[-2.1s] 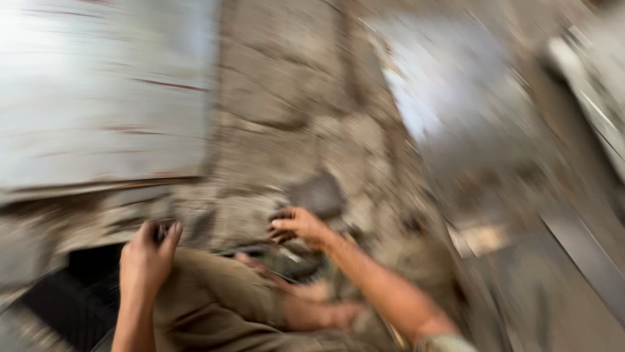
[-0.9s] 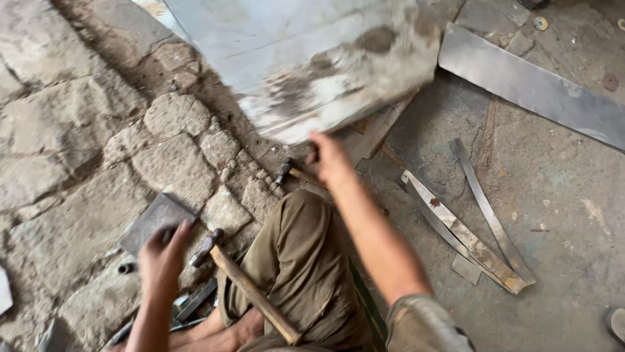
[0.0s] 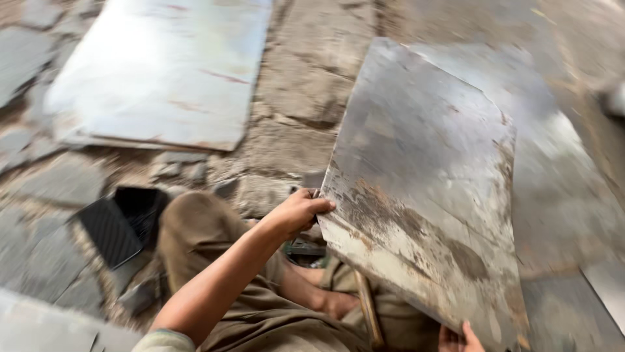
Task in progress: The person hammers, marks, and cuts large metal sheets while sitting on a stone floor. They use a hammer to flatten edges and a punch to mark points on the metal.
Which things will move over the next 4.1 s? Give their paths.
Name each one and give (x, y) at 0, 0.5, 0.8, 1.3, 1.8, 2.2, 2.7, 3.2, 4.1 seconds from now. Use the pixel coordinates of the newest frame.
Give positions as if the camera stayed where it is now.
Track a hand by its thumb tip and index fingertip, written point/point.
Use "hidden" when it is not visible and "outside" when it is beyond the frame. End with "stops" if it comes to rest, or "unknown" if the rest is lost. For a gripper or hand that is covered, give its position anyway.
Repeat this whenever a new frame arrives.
rusty notched metal sheet: (430, 191) (315, 128) (313, 139) (324, 145) (323, 149) (327, 152) (324, 159) (327, 161) (315, 145)
large ball-peen hammer with pale wooden handle: (369, 308) (369, 308) (369, 308) (337, 209) (316, 204) (332, 201) (346, 205) (350, 207) (356, 245)
left hand: (331, 203)/(330, 208) (260, 209)/(246, 227) (286, 198)/(272, 205) (308, 188)/(292, 190) (299, 180)/(283, 181) (300, 180)/(284, 181) (298, 180)/(283, 180) (300, 180)/(284, 180) (281, 178)/(278, 181)
right hand: (466, 307)/(457, 304) (423, 185)/(422, 182) (382, 235)/(394, 238) (350, 235)/(341, 212) (338, 221)/(330, 199) (350, 220)/(345, 199) (365, 225)/(356, 203) (368, 226)/(361, 204) (351, 237)/(362, 226)

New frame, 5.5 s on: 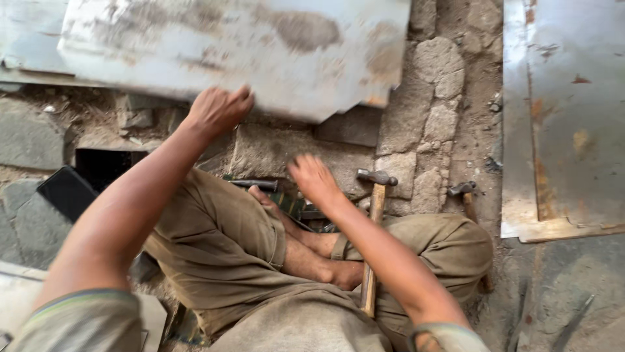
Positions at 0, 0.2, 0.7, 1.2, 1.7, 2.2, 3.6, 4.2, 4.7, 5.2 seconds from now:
rusty notched metal sheet: (239, 49) (219, 72) (209, 88) (234, 88) (228, 90) (232, 87) (231, 90) (259, 96) (277, 66) (277, 66)
large ball-peen hammer with pale wooden handle: (374, 237) (372, 245) (414, 210) (402, 135) (389, 132) (394, 122) (365, 135) (349, 147) (409, 227) (385, 230)
thin pointed metal scriber: hidden (232, 158) (284, 118) (276, 115) (275, 113) (282, 104) (269, 107) (271, 101) (316, 152) (322, 165)
thick dark steel punch: (254, 184) (254, 184) hidden hidden hidden hidden hidden hidden hidden (284, 182)
left hand: (241, 102)/(245, 95) (235, 130)/(233, 130) (330, 128)/(334, 80) (325, 122)/(329, 77) (326, 123)/(330, 77) (332, 116)/(338, 67) (317, 113)/(328, 73) (322, 105)/(332, 65) (304, 166)/(299, 163) (279, 173)/(276, 170)
right hand: (298, 168)/(289, 157) (347, 206)/(369, 186) (400, 202)/(418, 180) (414, 147)/(422, 150) (393, 143)/(406, 148) (397, 140)/(410, 147) (372, 151)/(390, 157) (351, 160)/(372, 159) (402, 217)/(397, 223) (392, 210)/(397, 207)

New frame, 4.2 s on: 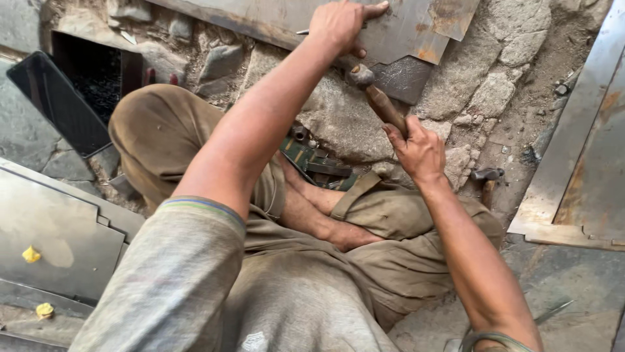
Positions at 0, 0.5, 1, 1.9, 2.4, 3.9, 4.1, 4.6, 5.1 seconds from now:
rusty notched metal sheet: (322, 18) outside stops
large ball-peen hammer with pale wooden handle: (389, 110) (425, 209) (397, 206) (396, 197) (401, 198) (485, 156) (485, 164) (545, 129) (497, 109)
thin pointed metal scriber: (304, 32) (342, 107) (348, 123) (360, 157) stops
thick dark steel punch: hidden hidden (293, 129) (372, 36) (374, 38) (387, 17) (393, 19) (401, 34) (391, 14)
left hand: (362, 52)/(388, 3) (325, 120)/(320, 116) (297, 122)/(294, 118) (403, 40)/(392, 28) (404, 44)/(392, 30) (414, 25)/(403, 11) (424, 28)/(414, 16) (430, 41)/(424, 26) (423, 26)/(420, 17)
right hand: (386, 125)/(405, 129) (419, 196)/(410, 200) (409, 187)/(412, 184) (423, 115)/(446, 118) (395, 195)/(417, 183) (475, 175)/(461, 178) (477, 178)/(462, 178) (524, 167)/(504, 159) (496, 143)/(486, 150)

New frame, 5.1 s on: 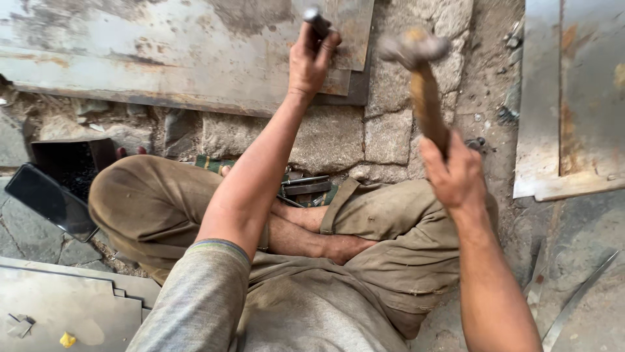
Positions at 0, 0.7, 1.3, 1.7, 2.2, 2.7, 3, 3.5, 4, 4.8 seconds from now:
rusty notched metal sheet: (181, 51) (181, 51) (181, 51) (181, 51) (181, 51) (181, 51) (172, 34) (175, 29) (174, 29) (170, 41)
large ball-peen hammer with pale wooden handle: (428, 103) (464, 152) (481, 173) (494, 180) stops
thick dark steel punch: (318, 26) (320, 217) (336, 195) stops
red-handled pliers: (131, 152) (131, 152) (131, 152) (172, 155) outside (374, 254) (378, 184) (386, 133) stops
left hand: (337, 38)/(332, 29) (268, 250)/(266, 240) (205, 255)/(193, 244) (184, 161)/(184, 161) outside (334, 161)/(324, 130) (266, 98)/(260, 99) (282, 100)/(273, 104) (283, 100)/(274, 100) (287, 97)/(280, 101)
right hand: (431, 140)/(432, 145) (422, 175)/(437, 156) (467, 212)/(491, 189) (465, 250)/(487, 227) outside (373, 246)/(376, 227) (385, 187)/(380, 171) (382, 139)/(381, 131) (383, 138)/(380, 127) (388, 136)/(395, 121)

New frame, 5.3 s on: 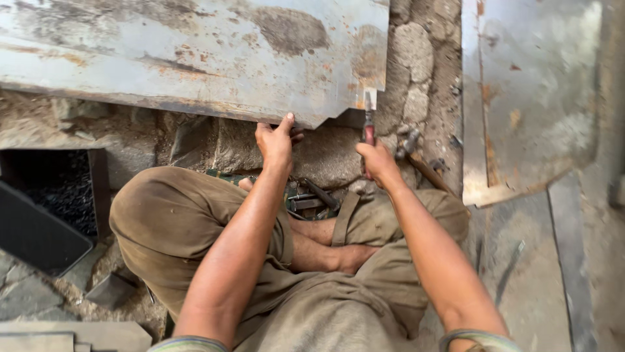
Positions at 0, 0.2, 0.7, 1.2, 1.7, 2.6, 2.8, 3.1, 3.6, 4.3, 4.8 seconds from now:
rusty notched metal sheet: (195, 54) (208, 48) (200, 38) (203, 65) (208, 73) (211, 76) (215, 79) (212, 82) (200, 89) (205, 87) (214, 92)
large ball-peen hammer with pale wooden handle: (430, 174) (430, 174) (430, 174) (420, 184) (432, 179) (414, 161) (434, 142) (440, 144) (458, 161) (394, 164) (425, 154)
red-handled pliers: (369, 132) (379, 121) (370, 131) (332, 209) stops
left hand: (289, 115)/(280, 116) (309, 103)/(301, 106) (288, 109)/(281, 111) (306, 138)/(292, 118) (318, 142)/(332, 88) (318, 141)/(330, 87) (317, 143)/(330, 87) (314, 141)/(328, 85) (316, 130)/(326, 76) stops
right hand: (359, 148)/(365, 151) (372, 138)/(396, 134) (364, 152)/(377, 159) (415, 202)/(438, 190) (419, 196)/(401, 198) (413, 156)/(395, 173) (418, 155)/(401, 166) (423, 171)/(402, 175) (422, 188)/(404, 182) (391, 179)/(375, 182) (398, 185)/(388, 176)

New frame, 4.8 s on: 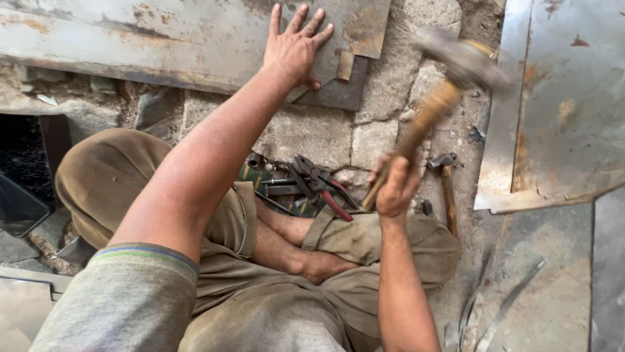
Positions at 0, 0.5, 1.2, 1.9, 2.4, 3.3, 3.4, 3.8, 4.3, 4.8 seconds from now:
rusty notched metal sheet: (195, 41) (196, 42) (186, 37) (183, 36) (181, 39) (188, 40) (184, 41) (178, 35) (212, 26) outside
large ball-peen hammer with pale wooden handle: (425, 119) (374, 124) (372, 87) (386, 102) (368, 111) (346, 119) (348, 112) (343, 127) (393, 197) (404, 200)
left hand: (312, 97)/(331, 28) (313, 94)/(331, 25) (305, 51)/(325, 21) (307, 46)/(324, 18) (303, 81)/(316, 27) (292, 96)/(287, 39) (291, 96)/(288, 39) (288, 95)/(282, 41) (255, 153)/(240, 144) (190, 35)/(185, 47)
right hand: (395, 157)/(387, 147) (381, 153)/(378, 152) (379, 119)/(379, 127) (383, 136)/(382, 141) (372, 140)/(377, 144) (352, 146)/(364, 151) (353, 146)/(364, 150) (353, 152)/(364, 156) (397, 198)/(388, 203) (401, 208)/(393, 212)

